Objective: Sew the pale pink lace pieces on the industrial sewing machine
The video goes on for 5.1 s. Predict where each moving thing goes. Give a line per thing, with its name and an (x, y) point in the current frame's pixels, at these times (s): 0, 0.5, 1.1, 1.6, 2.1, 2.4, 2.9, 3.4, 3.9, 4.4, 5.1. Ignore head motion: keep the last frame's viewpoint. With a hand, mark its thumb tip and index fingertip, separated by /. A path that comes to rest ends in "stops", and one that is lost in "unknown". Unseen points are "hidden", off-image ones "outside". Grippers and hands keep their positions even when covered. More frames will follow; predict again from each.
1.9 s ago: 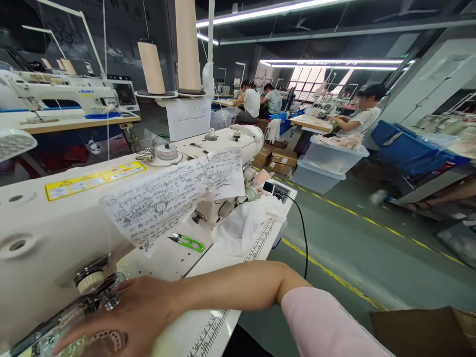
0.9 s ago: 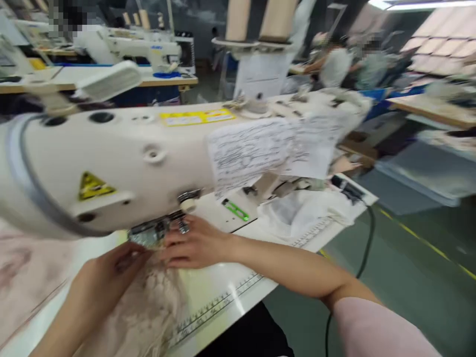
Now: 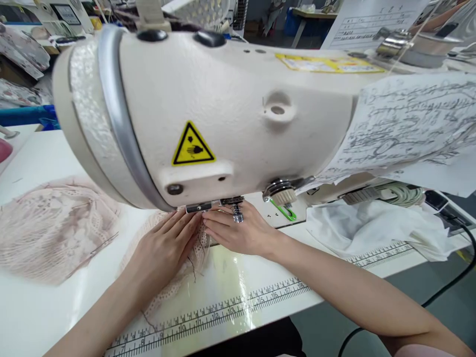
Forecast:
pale pink lace piece: (177, 273) (179, 261) (177, 259) (181, 229) (162, 248) (172, 236) (175, 227) (173, 225) (173, 227) stops
left hand: (197, 239)/(202, 215) (194, 232)/(198, 210) (195, 231)/(198, 209) (191, 250)/(193, 234) (127, 324)/(145, 290) (178, 267)/(175, 245) (172, 238)/(190, 238) (183, 239)/(201, 219) (179, 238)/(195, 218) (181, 238)/(195, 214) (185, 237)/(195, 211)
right hand: (207, 227)/(206, 223) (206, 225)/(205, 220) (207, 225)/(204, 219) (209, 232)/(202, 228) (210, 244)/(197, 237) (201, 239)/(202, 237) (203, 236)/(195, 220) (209, 229)/(204, 238) (200, 237)/(194, 239) (201, 230)/(198, 236) (212, 218)/(206, 226)

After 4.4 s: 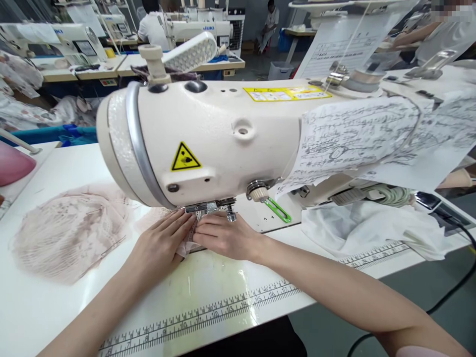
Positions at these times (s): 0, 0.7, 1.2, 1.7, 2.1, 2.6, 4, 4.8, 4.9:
left hand: (183, 239)/(196, 217) (186, 238)/(195, 214) (193, 237)/(197, 215) (193, 237)/(200, 217) (183, 237)/(195, 219) (184, 235)/(194, 218) (182, 238)/(192, 219) (189, 238)/(196, 217) (189, 238)/(196, 216)
right hand: (201, 231)/(198, 237) (211, 220)/(206, 228) (212, 216)/(210, 224) (211, 216)/(209, 222) (210, 218)/(202, 226) (200, 226)/(199, 232) (198, 233)/(192, 238) (208, 225)/(201, 228) (208, 224)/(201, 227)

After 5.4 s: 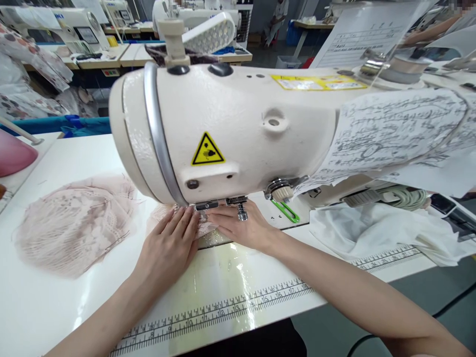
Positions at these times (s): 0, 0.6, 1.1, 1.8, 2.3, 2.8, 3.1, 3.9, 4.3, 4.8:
pale pink lace piece: (184, 220) (176, 218) (176, 216) (178, 217) (177, 219) (173, 220) (180, 222) stops
left hand: (197, 234)/(201, 214) (194, 233)/(200, 223) (192, 229)/(197, 219) (193, 236)/(188, 245) (194, 236)/(186, 248) (200, 246)/(205, 222) (198, 247)/(206, 214) (201, 251)/(207, 221) (201, 249)/(207, 219) (203, 244)/(208, 217)
right hand: (219, 216)/(210, 219) (216, 217)/(209, 220) (212, 220)/(209, 224) (202, 243)/(203, 242) (198, 249)/(202, 247) (203, 246)/(202, 252) (205, 245)/(203, 249) (205, 245)/(203, 249) (206, 244)/(204, 248) (212, 235)/(208, 242)

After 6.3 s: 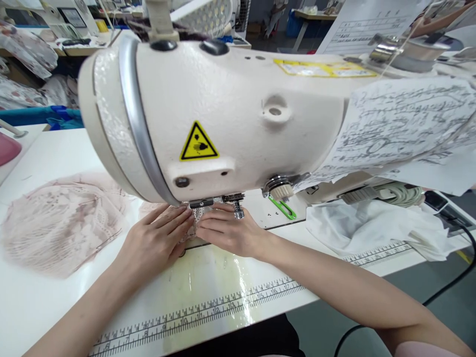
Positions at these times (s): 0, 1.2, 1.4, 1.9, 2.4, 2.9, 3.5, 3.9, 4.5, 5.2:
pale pink lace piece: (173, 213) (163, 210) (162, 210) (156, 210) (154, 207) (153, 208) (152, 206) (152, 205) (154, 204) (159, 210)
left hand: (188, 233)/(198, 218) (188, 230)/(196, 213) (189, 230)/(195, 211) (191, 228)/(199, 210) (190, 227)/(192, 209) (193, 227)/(196, 207) (193, 223)/(192, 205) (193, 224)/(195, 203) (192, 224)/(192, 206) (85, 252)/(88, 256)
right hand: (205, 225)/(203, 232) (213, 212)/(206, 218) unknown

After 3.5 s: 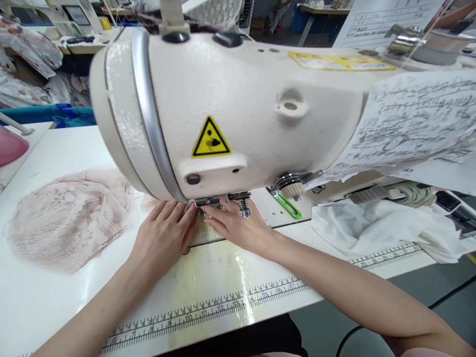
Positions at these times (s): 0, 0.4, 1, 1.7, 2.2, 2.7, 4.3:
pale pink lace piece: (68, 220) (68, 220) (68, 220) (68, 216) outside (157, 309) (194, 259)
left hand: (197, 221)/(197, 203) (198, 222)/(199, 201) (197, 222)/(197, 204) (92, 248)/(95, 252) outside (131, 242)/(122, 244) (202, 227)/(208, 206)
right hand: (208, 219)/(203, 203) (209, 218)/(203, 203) (214, 205)/(212, 198) (214, 208)/(214, 206) (217, 204)/(219, 208) (220, 202)/(222, 206) (216, 206)/(203, 203)

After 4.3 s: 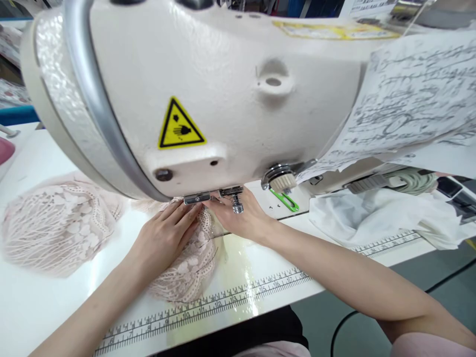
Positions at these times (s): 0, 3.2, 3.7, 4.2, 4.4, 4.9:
pale pink lace piece: (187, 258) (171, 277) (174, 281) (140, 301) (163, 300) (174, 266)
left hand: (196, 226)/(201, 203) (179, 236)/(188, 224) (180, 238)/(188, 227) (170, 241)/(185, 229) (164, 235)/(172, 226) (180, 322)/(189, 309)

